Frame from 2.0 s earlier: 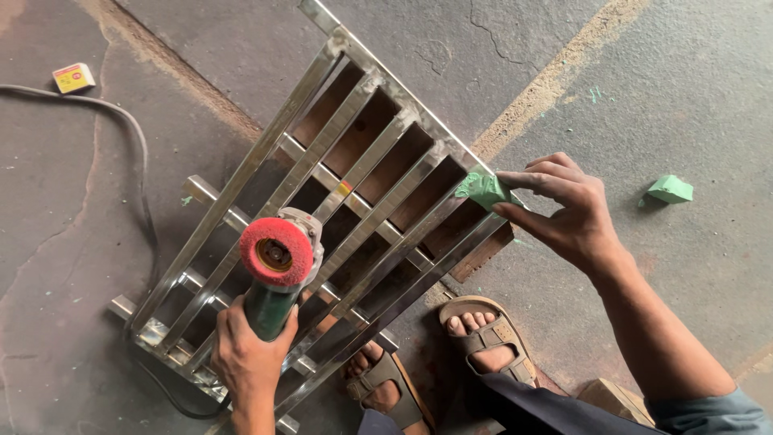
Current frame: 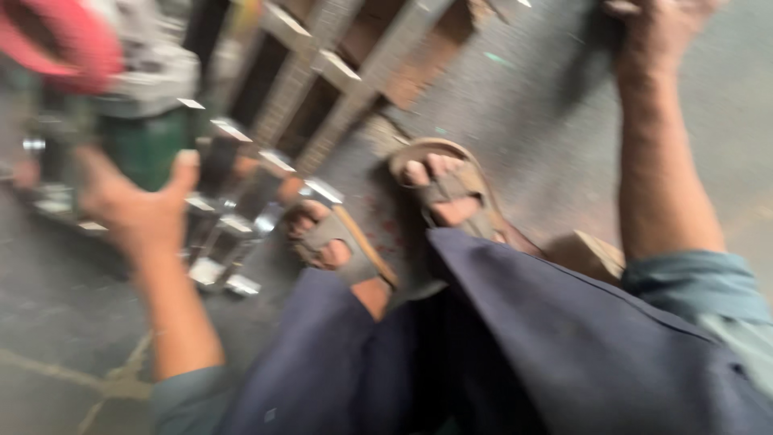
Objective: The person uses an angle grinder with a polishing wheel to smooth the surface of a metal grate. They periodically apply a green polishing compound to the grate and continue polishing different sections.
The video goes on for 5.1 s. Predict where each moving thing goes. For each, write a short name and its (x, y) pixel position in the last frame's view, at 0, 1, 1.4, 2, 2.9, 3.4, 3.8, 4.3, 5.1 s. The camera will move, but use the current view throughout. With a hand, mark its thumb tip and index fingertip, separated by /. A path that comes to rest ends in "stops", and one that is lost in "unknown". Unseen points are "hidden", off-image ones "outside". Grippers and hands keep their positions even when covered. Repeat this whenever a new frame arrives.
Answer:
green angle grinder with red polishing wheel: (139, 115) (139, 134) (138, 171) (694, 160) (609, 32) (405, 83) (341, 128) (364, 86) (350, 65)
left hand: (186, 164)/(96, 140) (185, 171)/(127, 156) (197, 210)/(152, 181) (473, 350)/(492, 206) (406, 261)/(454, 129) outside/(160, 6) (363, 220)/(355, 151) (384, 180)/(378, 131) (365, 154)/(351, 109)

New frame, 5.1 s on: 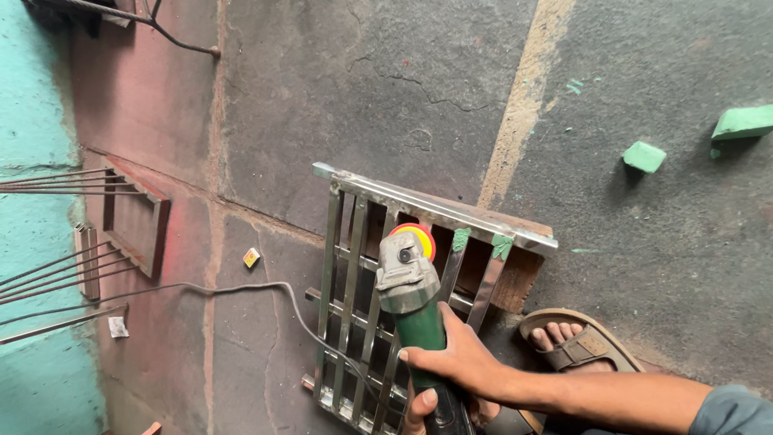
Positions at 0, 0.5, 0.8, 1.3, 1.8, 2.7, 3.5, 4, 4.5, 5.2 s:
green angle grinder with red polishing wheel: (419, 324) (419, 336) (420, 333) (420, 334) (417, 338) (420, 328) (424, 322) (413, 347) (411, 336) (440, 338)
left hand: (428, 387)/(446, 336) (425, 396)/(451, 364) (423, 396)/(451, 371) (425, 393)/(449, 362) (422, 397)/(447, 367) (430, 383)/(466, 370) (434, 374)/(464, 348) (419, 406)/(444, 373) (407, 403)/(436, 375) (442, 396)/(476, 375)
right hand: (407, 353)/(418, 317) (407, 349)/(410, 316) (411, 340)/(406, 323) (409, 341)/(408, 326) (406, 346)/(405, 329) (410, 334)/(410, 322) (414, 328)/(416, 312) (400, 353)/(402, 337) (398, 345)/(401, 331) (430, 341)/(436, 336)

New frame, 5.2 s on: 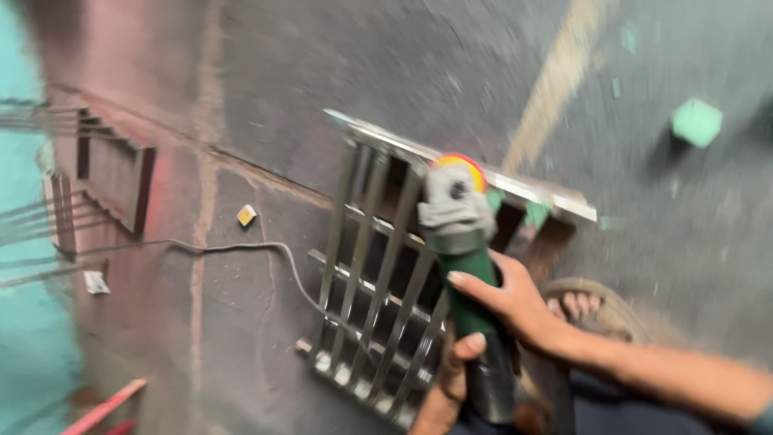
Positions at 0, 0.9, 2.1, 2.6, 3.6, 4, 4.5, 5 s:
green angle grinder with red polishing wheel: (467, 275) (501, 212) (510, 171) (515, 182) (517, 164) (508, 164) (460, 176) (458, 166)
left hand: (475, 338)/(504, 312) (553, 285)/(574, 225) (547, 256)/(590, 189) (536, 271)/(593, 195) (527, 256)/(594, 188) (522, 251)/(594, 183) (464, 256)/(514, 173) (464, 250)/(519, 171)
right hand: (458, 279)/(460, 272) (471, 256)/(496, 191) (467, 216)/(515, 160) (483, 221)/(523, 163) (495, 202)/(546, 148) (478, 205)/(529, 143) (438, 209)/(486, 151) (443, 200)/(488, 141)

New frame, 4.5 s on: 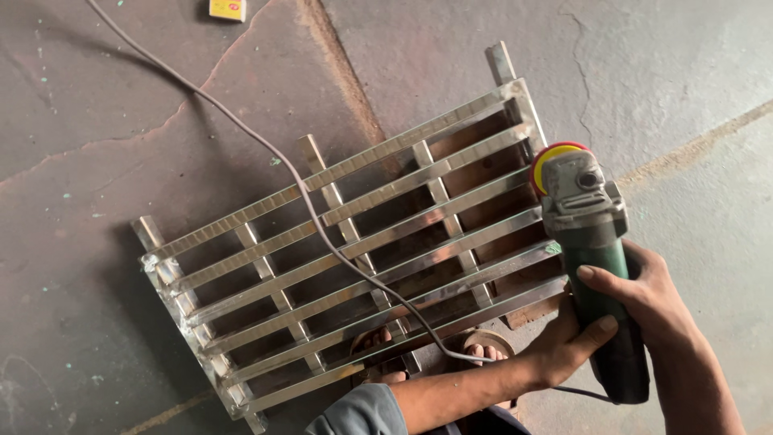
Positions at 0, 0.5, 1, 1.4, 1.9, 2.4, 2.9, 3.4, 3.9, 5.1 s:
green angle grinder with red polishing wheel: (595, 263) (594, 256) (594, 249) (595, 243) (588, 249) (585, 246) (585, 242) (584, 244) (593, 257) (498, 237)
left hand: (612, 319)/(601, 284) (610, 314)/(605, 286) (607, 309)/(606, 288) (607, 303)/(614, 291) (605, 306)/(607, 283) (599, 301)/(605, 280) (595, 296)/(602, 287) (594, 296)/(605, 285) (580, 320)/(578, 285) (491, 289)/(465, 293)
right hand: (589, 273)/(587, 257) (586, 268)/(589, 252) (581, 259)/(582, 245) (582, 254)/(583, 242) (577, 258)/(579, 242) (575, 256)/(577, 241) (576, 256)/(576, 241) (573, 255)/(577, 236) (592, 251)/(571, 243) (530, 243)/(496, 225)

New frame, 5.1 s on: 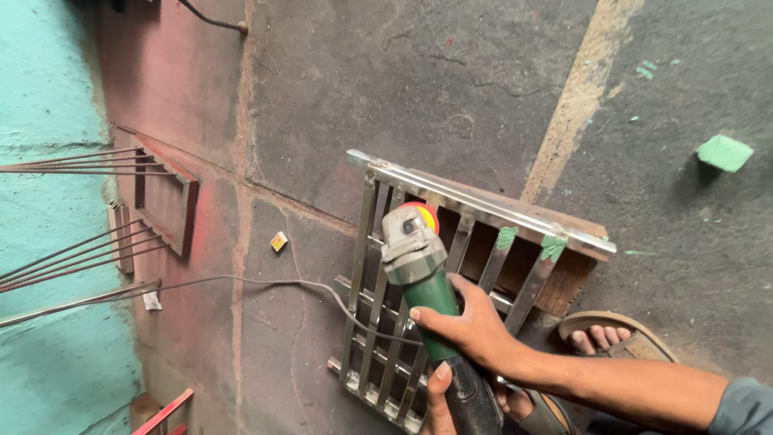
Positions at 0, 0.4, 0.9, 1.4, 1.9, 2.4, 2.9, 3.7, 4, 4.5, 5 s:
green angle grinder with red polishing wheel: (431, 302) (424, 302) (418, 296) (414, 293) (410, 289) (409, 287) (408, 289) (407, 294) (413, 279) (407, 284) (408, 318)
left hand: (441, 365)/(483, 350) (430, 368)/(470, 352) (421, 364)/(465, 354) (413, 359)/(467, 369) (407, 352)/(463, 367) (404, 352)/(460, 365) (400, 354)/(455, 361) (398, 357)/(456, 369) (399, 344)/(454, 354) (395, 346)/(452, 364) (399, 385)/(450, 379)
right hand: (417, 314)/(425, 291) (412, 313)/(420, 288) (405, 309)/(413, 285) (403, 305)/(412, 282) (401, 299)/(408, 274) (398, 299)/(409, 271) (394, 301)/(404, 273) (394, 307)/(405, 274) (398, 294)/(415, 268) (392, 297)/(410, 269) (402, 341)/(426, 296)

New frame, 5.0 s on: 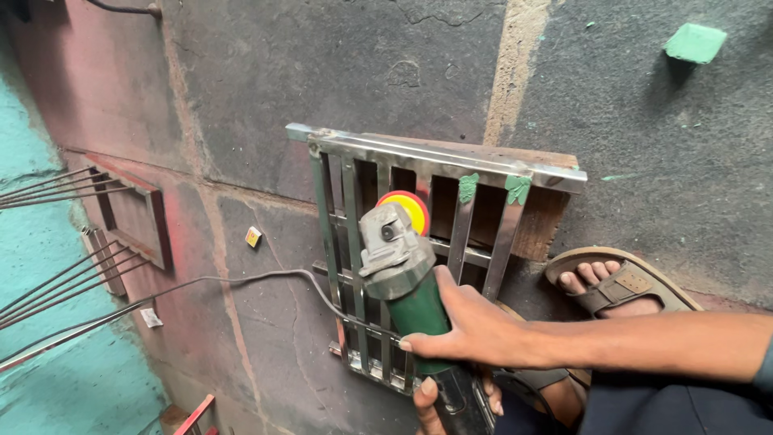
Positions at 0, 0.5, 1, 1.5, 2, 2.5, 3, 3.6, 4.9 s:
green angle grinder with red polishing wheel: (417, 309) (430, 288) (433, 290) (430, 291) (429, 293) (428, 284) (427, 290) (422, 294) (390, 290)
left hand: (423, 381)/(478, 358) (434, 361)/(477, 337) (439, 361)/(480, 340) (439, 362)/(475, 334) (435, 364)/(481, 348) (432, 358)/(478, 348) (429, 365)/(478, 355) (425, 366)/(482, 356) (395, 358)/(453, 340)
right hand: (409, 342)/(430, 282) (418, 319)/(435, 270) (424, 321)/(433, 265) (423, 321)/(430, 265) (420, 324)/(432, 272) (420, 317)/(434, 265) (418, 323)/(432, 271) (411, 326)/(425, 268) (381, 323)/(400, 265)

